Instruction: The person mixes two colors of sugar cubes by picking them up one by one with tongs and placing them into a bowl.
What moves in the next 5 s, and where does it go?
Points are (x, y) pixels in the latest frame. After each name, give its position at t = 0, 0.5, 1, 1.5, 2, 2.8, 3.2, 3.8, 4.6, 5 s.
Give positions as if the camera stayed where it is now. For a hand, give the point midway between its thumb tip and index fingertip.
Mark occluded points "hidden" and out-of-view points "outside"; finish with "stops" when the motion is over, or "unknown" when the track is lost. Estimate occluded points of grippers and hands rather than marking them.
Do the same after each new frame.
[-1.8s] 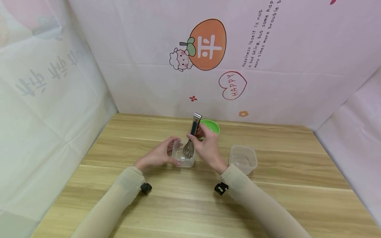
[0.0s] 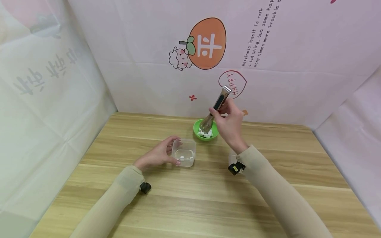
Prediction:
metal tongs with dark green grips: (215, 110) (203, 122) (193, 133) (189, 137) (189, 137) (198, 128) (213, 113) (219, 110) (193, 131) (186, 138)
right hand: (217, 107) (204, 120) (194, 131) (190, 136) (190, 136) (200, 125) (215, 110) (221, 106) (194, 129) (186, 139)

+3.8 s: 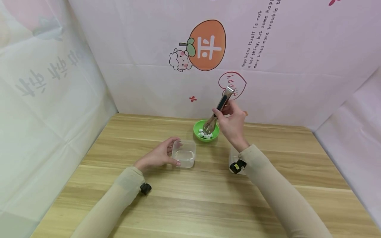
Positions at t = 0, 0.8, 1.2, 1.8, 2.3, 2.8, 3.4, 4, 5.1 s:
metal tongs with dark green grips: (218, 110) (193, 131) (186, 139) (184, 139) (186, 138) (187, 137) (203, 119) (215, 106) (198, 120)
right hand: (221, 107) (194, 130) (187, 140) (185, 140) (186, 138) (187, 136) (204, 117) (216, 103) (198, 119)

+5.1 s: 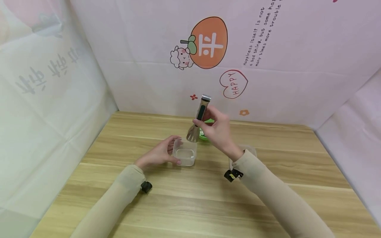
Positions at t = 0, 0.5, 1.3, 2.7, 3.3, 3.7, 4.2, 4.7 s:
metal tongs with dark green grips: (199, 119) (189, 132) (190, 136) (199, 123) (215, 109) stops
right hand: (200, 118) (190, 131) (190, 135) (200, 121) (217, 104) stops

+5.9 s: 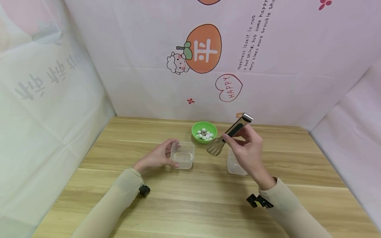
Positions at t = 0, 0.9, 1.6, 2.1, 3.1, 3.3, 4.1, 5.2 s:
metal tongs with dark green grips: (230, 134) (230, 139) (235, 143) (237, 145) (236, 147) (237, 148) (246, 144) (280, 163)
left hand: (183, 153) (183, 153) (182, 153) (181, 151) (167, 140) (166, 139) (169, 139) (171, 145)
right hand: (230, 130) (231, 139) (233, 144) (235, 147) (246, 144) (242, 148) (253, 154) (287, 172)

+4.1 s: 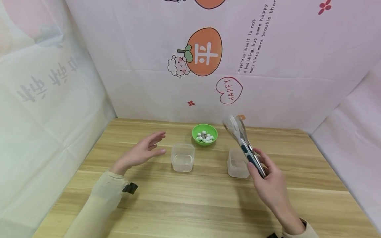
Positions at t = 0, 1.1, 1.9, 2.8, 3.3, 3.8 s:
metal tongs with dark green grips: (246, 147) (280, 166) (277, 171) (277, 180) stops
right hand: (254, 156) (287, 175) (286, 179) (286, 187) (285, 187) (293, 178)

